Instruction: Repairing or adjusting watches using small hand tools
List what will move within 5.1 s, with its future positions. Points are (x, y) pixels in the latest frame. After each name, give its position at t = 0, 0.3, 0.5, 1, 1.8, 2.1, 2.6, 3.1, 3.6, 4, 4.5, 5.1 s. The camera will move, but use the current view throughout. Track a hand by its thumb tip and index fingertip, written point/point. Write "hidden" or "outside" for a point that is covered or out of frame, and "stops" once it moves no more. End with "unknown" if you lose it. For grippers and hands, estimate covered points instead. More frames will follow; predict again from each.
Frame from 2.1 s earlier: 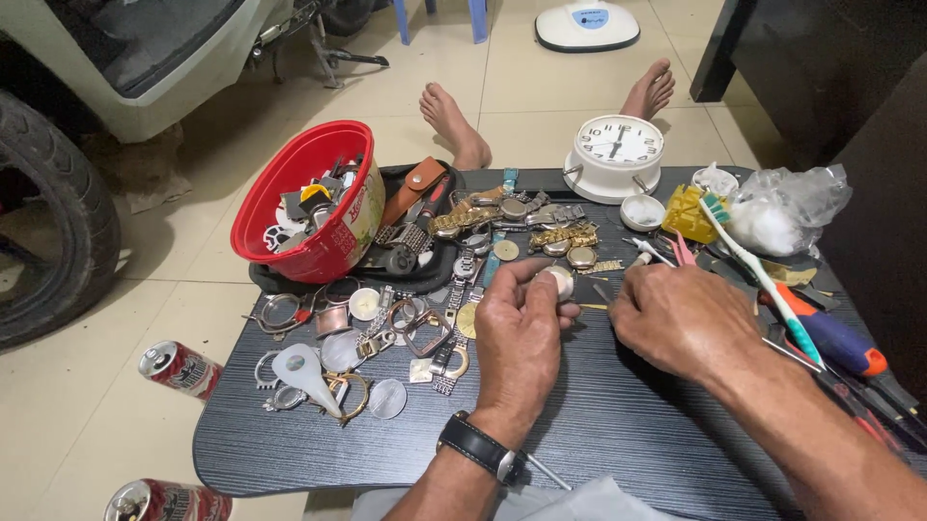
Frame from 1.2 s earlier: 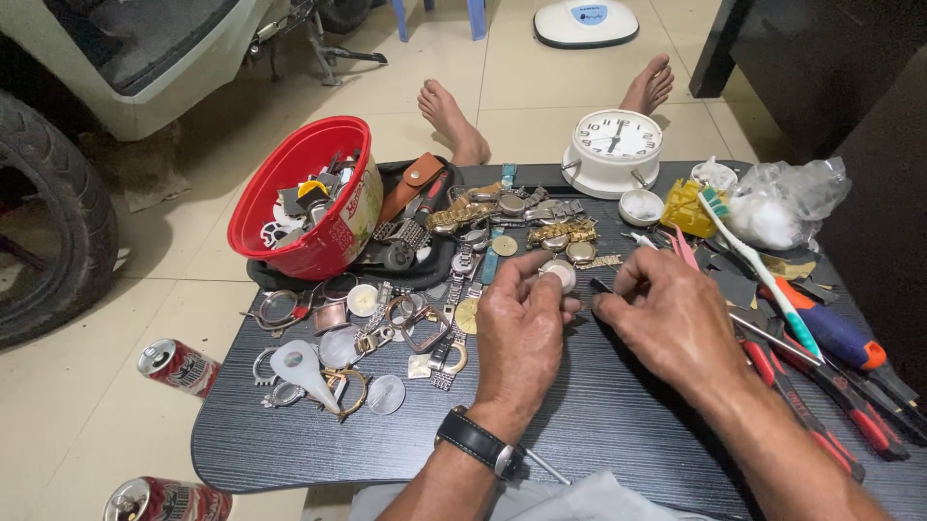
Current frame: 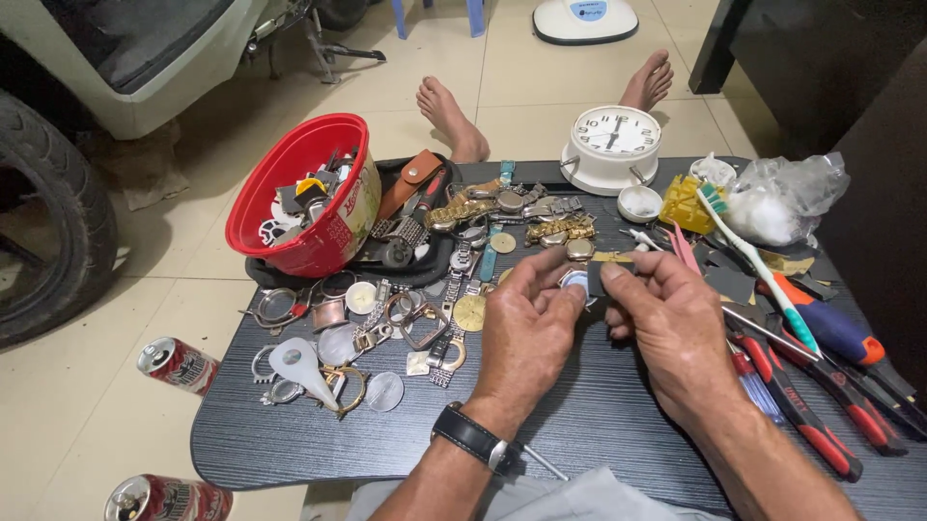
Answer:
small round metal watch case: (575, 285) (589, 293) (600, 295) (607, 290) (601, 295) (599, 297) (595, 291) (592, 286) (588, 281) (587, 289) (587, 284) (597, 295)
small dark sandpaper piece with yellow backing: (611, 271) (614, 272) (620, 270) (631, 265) (600, 292) (616, 285) (598, 289) (601, 282) (607, 278) stops
left hand: (576, 295)/(559, 252) (599, 311)/(573, 265) (604, 301)/(589, 292) (606, 300)/(595, 302) (590, 314)/(584, 317) (598, 310)/(591, 314) (593, 308)/(591, 304) (584, 291)/(585, 272) (569, 289)/(566, 254) (567, 293)/(567, 261) (569, 295)/(571, 262) (576, 310)/(598, 277)
right hand: (609, 271)/(614, 263) (619, 264)/(619, 266) (632, 264)/(632, 269) (644, 265)/(638, 248) (609, 286)/(607, 281) (621, 277)/(624, 273) (611, 278)/(624, 280) (611, 275)/(623, 283) (596, 285)/(616, 254) (605, 287)/(624, 247) (600, 292)/(623, 246) (621, 270)/(642, 248)

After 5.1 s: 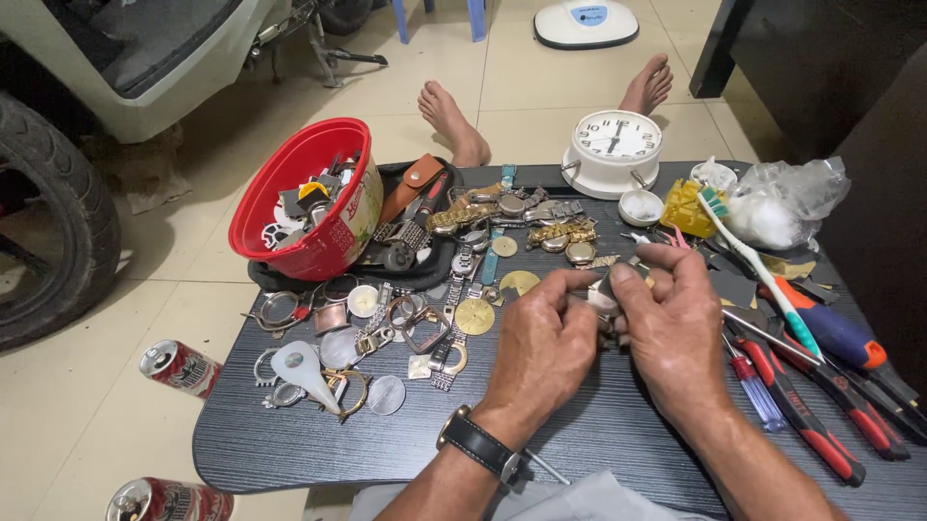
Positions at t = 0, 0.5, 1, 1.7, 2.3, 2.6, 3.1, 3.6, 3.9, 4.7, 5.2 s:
small round metal watch case: (600, 297) (598, 292) (593, 292) (594, 297) (603, 301) (593, 294) (591, 287) (591, 293) (583, 294) stops
small dark sandpaper piece with yellow backing: (613, 284) (613, 288) (609, 291) (612, 284) (619, 282) (616, 283) (601, 288) (607, 282) (597, 289) (595, 303) (598, 312)
left hand: (578, 312)/(601, 279) (576, 307)/(600, 268) (571, 310)/(592, 270) (570, 287)/(573, 265) (578, 294)/(597, 279) (569, 290)/(586, 279) (580, 288)/(582, 282) (572, 288)/(588, 277) (565, 291)/(582, 287) (560, 279)/(574, 272) (552, 283)/(567, 278)
right hand: (624, 272)/(645, 250) (620, 276)/(638, 252) (611, 281)/(633, 253) (611, 284)/(622, 256) (619, 272)/(631, 252) (608, 277)/(622, 256) (601, 287)/(596, 260) (604, 285)/(609, 261) (594, 301)/(601, 274) (603, 300)/(610, 265) (595, 300)/(598, 258)

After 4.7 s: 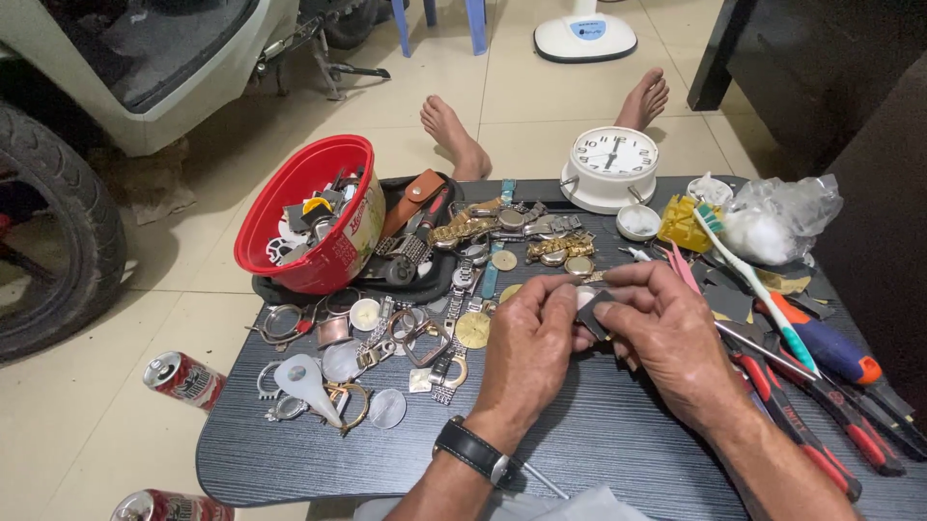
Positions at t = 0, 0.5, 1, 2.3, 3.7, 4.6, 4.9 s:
small dark sandpaper piece with yellow backing: (595, 314) (599, 323) (595, 304) (605, 297) (602, 319) (598, 310) (592, 317)
right hand: (603, 311)/(610, 276) (596, 311)/(598, 269) (588, 305)/(613, 277) (601, 294)/(619, 277) (592, 314)/(617, 271) (602, 305)/(616, 284) (585, 317)/(602, 287)

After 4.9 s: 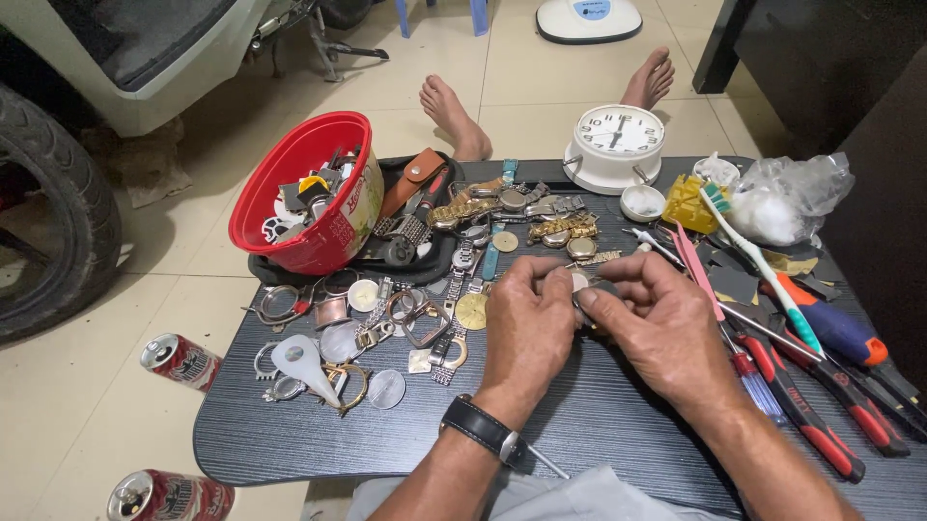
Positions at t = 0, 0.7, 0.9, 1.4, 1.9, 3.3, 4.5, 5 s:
small dark sandpaper piece with yellow backing: (594, 298) (605, 280) (601, 280) (601, 280) (616, 276) stops
left hand: (560, 278)/(568, 272) (561, 280)/(572, 278) (553, 279)/(564, 278) (557, 279)/(568, 281) (584, 290)/(588, 280) (589, 296)/(567, 258) (577, 282)/(566, 260) (574, 294)/(567, 256)
right hand: (587, 298)/(604, 268) (592, 280)/(609, 261) (587, 293)/(601, 257) (583, 295)/(600, 261) (609, 271)/(622, 250) (600, 285)/(626, 254) (614, 273)/(629, 249) (605, 279)/(621, 250)

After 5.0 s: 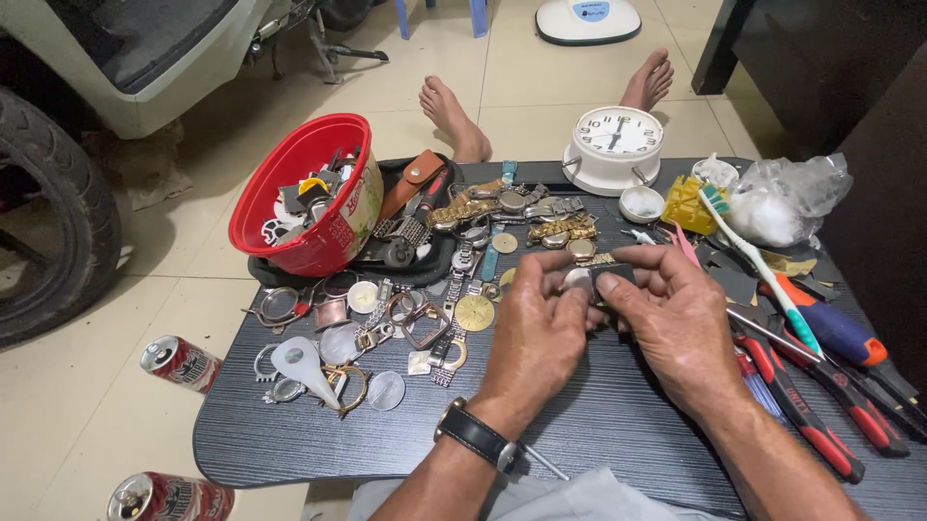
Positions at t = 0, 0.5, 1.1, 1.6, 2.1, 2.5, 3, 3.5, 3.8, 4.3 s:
small round metal watch case: (578, 281) (583, 283) (580, 284) (591, 295) (597, 295) (592, 287) (583, 284) (596, 301) (593, 292) (596, 307)
left hand: (574, 295)/(567, 256) (578, 299)/(561, 255) (573, 295)/(557, 248) (592, 304)/(594, 287) (597, 305)/(599, 287) (591, 299)/(596, 284) (586, 294)/(588, 267) (585, 310)/(577, 247) (592, 301)/(570, 260) (592, 318)/(577, 261)
right hand: (604, 279)/(620, 251) (604, 279)/(618, 247) (597, 282)/(621, 249) (610, 277)/(635, 261) (616, 265)/(634, 242) (625, 264)/(646, 260) (605, 279)/(623, 267) (613, 268)/(631, 250) (617, 274)/(637, 251) (610, 274)/(627, 257)

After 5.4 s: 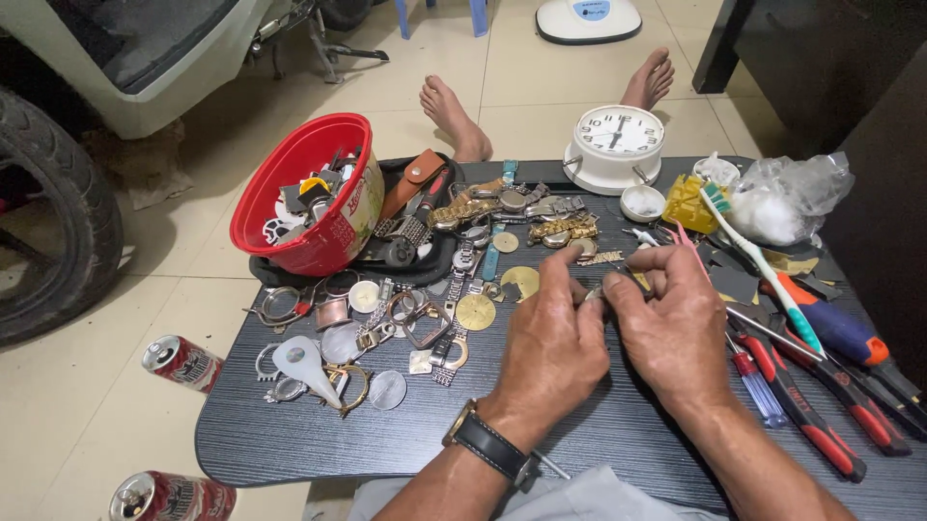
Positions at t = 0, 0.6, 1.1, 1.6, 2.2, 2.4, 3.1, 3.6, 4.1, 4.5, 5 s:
small round metal watch case: (594, 298) (594, 299) (588, 295) (599, 302) (603, 301) (605, 299) (610, 300) (608, 294) (611, 295) (613, 295) (598, 297)
left hand: (581, 306)/(572, 247) (579, 301)/(564, 246) (574, 301)/(561, 249) (593, 316)/(588, 247) (593, 318)/(586, 247) (600, 311)/(592, 273) (600, 320)/(595, 272) (597, 306)/(594, 278) (598, 309)/(594, 288) (601, 310)/(596, 293) (576, 295)/(588, 275)
right hand: (618, 282)/(631, 263) (645, 260)/(656, 255) (609, 285)/(620, 273) (620, 279)/(627, 267) (623, 278)/(634, 264) (639, 259)/(654, 250) (629, 274)/(641, 262) (636, 263)/(650, 251) (628, 270)/(637, 268) (628, 273)/(637, 272) (638, 260)/(652, 249)

